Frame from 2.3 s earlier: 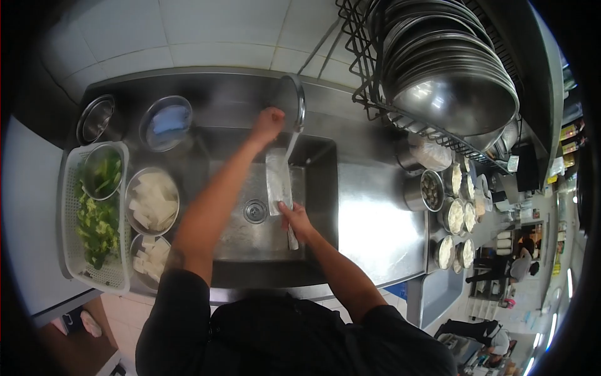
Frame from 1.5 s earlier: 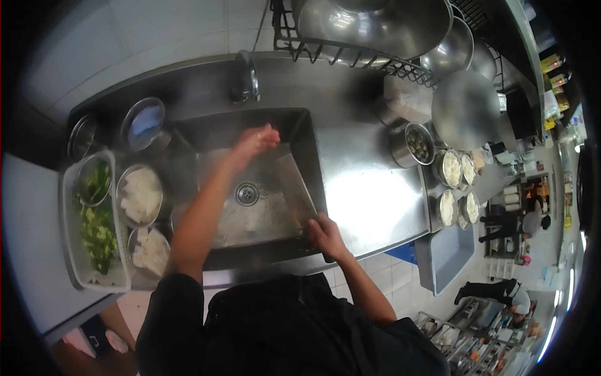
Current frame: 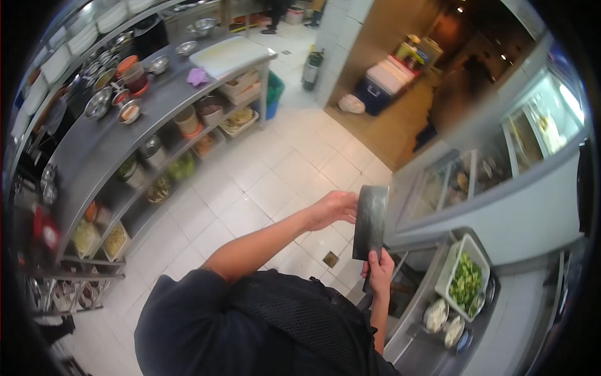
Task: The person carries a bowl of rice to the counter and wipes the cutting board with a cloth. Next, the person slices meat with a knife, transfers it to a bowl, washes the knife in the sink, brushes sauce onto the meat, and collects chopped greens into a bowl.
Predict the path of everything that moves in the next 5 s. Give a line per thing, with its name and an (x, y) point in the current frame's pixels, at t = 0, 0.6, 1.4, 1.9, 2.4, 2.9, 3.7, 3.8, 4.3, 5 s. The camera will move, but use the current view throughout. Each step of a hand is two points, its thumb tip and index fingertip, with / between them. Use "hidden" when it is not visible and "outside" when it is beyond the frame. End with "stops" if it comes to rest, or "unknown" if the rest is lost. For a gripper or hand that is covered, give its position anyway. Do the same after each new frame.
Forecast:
steel cleaver: (370, 230) (307, 88) (232, 55) stops
steel cup of chopped red chilies: (121, 98) (121, 98) (121, 98) (121, 98) (121, 98) (91, 138) (76, 160) stops
steel sauce cup: hidden (119, 86) (119, 86) (119, 86) (121, 88) (122, 91) (120, 98) stops
green basting brush with white handle: hidden (116, 85) (116, 85) (116, 85) (116, 85) (116, 85) (116, 85) (119, 105) (125, 91) (136, 97)
left hand: (352, 191)/(367, 200) (281, 158)/(283, 162) (128, 138)/(130, 140) (107, 117)/(109, 119) (107, 116)/(109, 115) (90, 149)/(85, 150) (120, 119)/(119, 122) (123, 120)/(122, 122) (128, 113)/(125, 116) (128, 117)/(126, 120)
right hand: (373, 249)/(368, 252) (307, 92)/(305, 97) (227, 59)/(226, 55) (171, 60)/(170, 60) (133, 95)/(129, 93) (119, 96)/(119, 87) (119, 93)/(119, 91) (116, 100)/(118, 98) (115, 81)/(119, 83) (129, 88)/(131, 90)

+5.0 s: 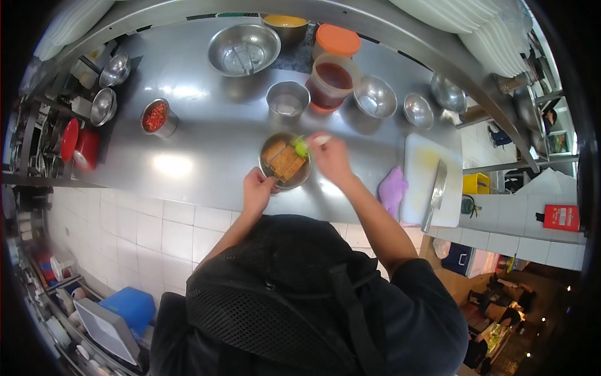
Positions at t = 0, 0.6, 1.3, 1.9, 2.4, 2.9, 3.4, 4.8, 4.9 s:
green basting brush with white handle: (309, 144) (293, 94) (254, 155) (287, 99) (287, 99) (287, 99) (287, 99) (287, 99) hidden
steel bowl of sliced meat: (285, 161) (268, 148) (265, 144) (320, 167) hidden hidden hidden hidden hidden
empty steel bowl: (375, 98) (375, 98) (375, 98) (375, 98) (375, 98) (366, 109) (357, 120) (200, 150) (200, 150)
left hand: (272, 175)/(267, 179) (258, 159)/(253, 164) (253, 163)/(248, 167) (299, 171)/(298, 168) (376, 113)/(373, 118) (366, 105)/(361, 111) (351, 121)/(349, 119) (208, 205)/(210, 202) (198, 223)/(198, 219)
right hand: (311, 138)/(311, 138) (292, 93)/(296, 94) (256, 157)/(255, 154) (340, 160)/(346, 159) (431, 90)/(431, 92) (439, 113)/(440, 113) (453, 120)/(451, 119) (302, 196)/(302, 197) (287, 221)/(289, 220)

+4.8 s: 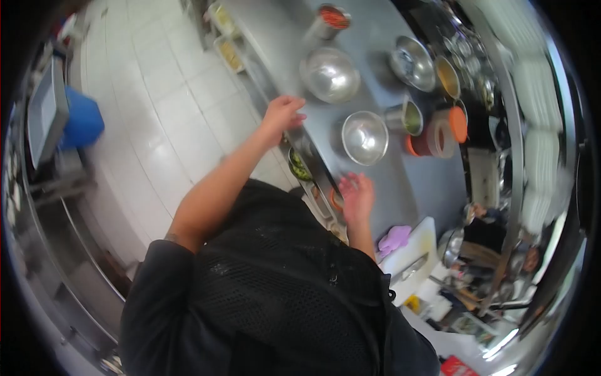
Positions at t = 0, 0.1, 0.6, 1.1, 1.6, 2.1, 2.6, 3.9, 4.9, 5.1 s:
small steel bowl for greens: hidden hidden (331, 140) (324, 143) (319, 144) (328, 150) (307, 159) (282, 156) (277, 134) (271, 133)
steel canister of shredded pale greens: hidden (310, 144) (310, 144) (304, 140) (292, 137) (297, 136) stops
left hand: (303, 101)/(301, 101) (269, 102)/(269, 100) (210, 172)/(211, 171) (252, 155)/(253, 156) (298, 147)/(295, 148) (283, 159)/(284, 166) (292, 161)/(292, 147) (272, 161)/(268, 150) (263, 140)/(265, 132) (257, 140)/(260, 130)
right hand: (361, 173)/(358, 175) (326, 179)/(327, 180) (320, 142)/(325, 146) (320, 130)/(323, 131) (301, 149)/(305, 151) (331, 133)/(342, 130) (323, 151)/(325, 152) (329, 151)/(336, 149) (315, 99)/(319, 92) (319, 99)/(323, 93)

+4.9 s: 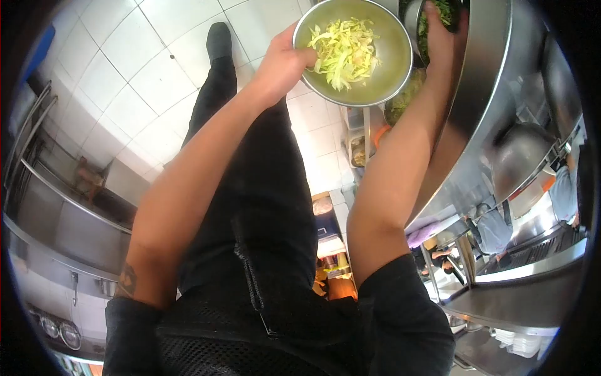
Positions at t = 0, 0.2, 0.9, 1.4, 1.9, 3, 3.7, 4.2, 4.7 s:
small steel bowl for greens: (353, 51) (342, 45) (355, 32) (360, 44) (356, 45) (362, 58) (377, 126) (384, 227) (416, 322)
left hand: (314, 54)/(322, 29) (302, 52)/(311, 23) (316, 36)/outside (323, 47)/(327, 14) (323, 48)/(327, 18) (334, 62)/(338, 34) (351, 130)/(369, 89) (358, 233)/(390, 192) (407, 354)/(468, 322)
right hand: (448, 16)/(458, 11) (454, 22)/(464, 16) (433, 53)/(442, 45) (423, 11)/(430, 4) (435, 10)/(445, 9) (402, 87)/(393, 81) (388, 147)/(393, 140) (404, 263)/(409, 264) (405, 353)/(413, 352)

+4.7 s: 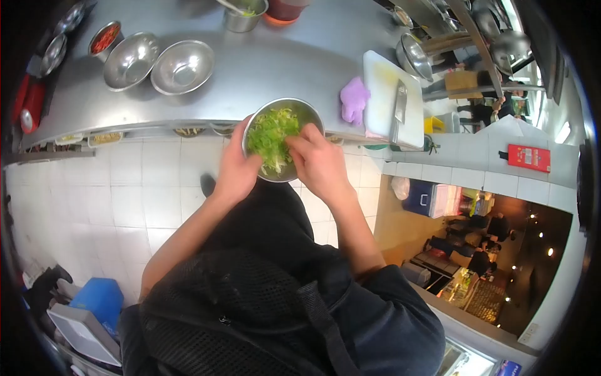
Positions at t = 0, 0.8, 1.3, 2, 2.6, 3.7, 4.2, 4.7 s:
small steel bowl for greens: (283, 140) (317, 141) (278, 35) outside stops
left hand: (255, 152)/(253, 116) (299, 156)/(302, 115) (278, 50)/(273, 39) (268, 37)/(265, 35) (95, 170)/(102, 161) (67, 215)/(75, 202) (161, 292)/(169, 283) (189, 302)/(194, 298)
right hand: (297, 149)/(294, 144) (401, 141)/(395, 135) (420, 138)/(420, 137) (412, 121)/(413, 126) (428, 108)/(424, 115) outside outside outside

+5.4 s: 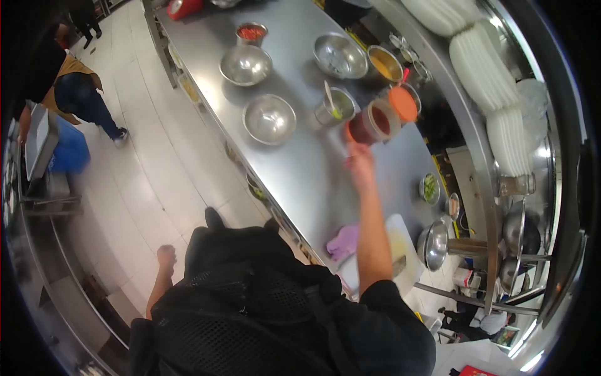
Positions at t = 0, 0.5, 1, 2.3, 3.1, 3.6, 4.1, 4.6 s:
empty steel bowl: (246, 65) (246, 65) (246, 65) (234, 41) (151, 64) (105, 64) (39, 114) hidden
empty steel bowl: (269, 119) (204, 165) hidden hidden hidden hidden hidden hidden
left hand: (173, 245)/(173, 244) (187, 165)/(188, 165) (172, 173)/(175, 174) (188, 99)/(191, 102) (157, 104)/(157, 106) (119, 88)/(120, 92) (45, 116)/(46, 115) (128, 30)/(139, 33)
right hand: (352, 143)/(352, 143) (228, 168)/(227, 165) (295, 258)/(294, 259) (260, 75)/(263, 81) (198, 51)/(200, 51) (151, 61)/(155, 61) (165, 73)/(167, 72) (120, 37)/(122, 32)

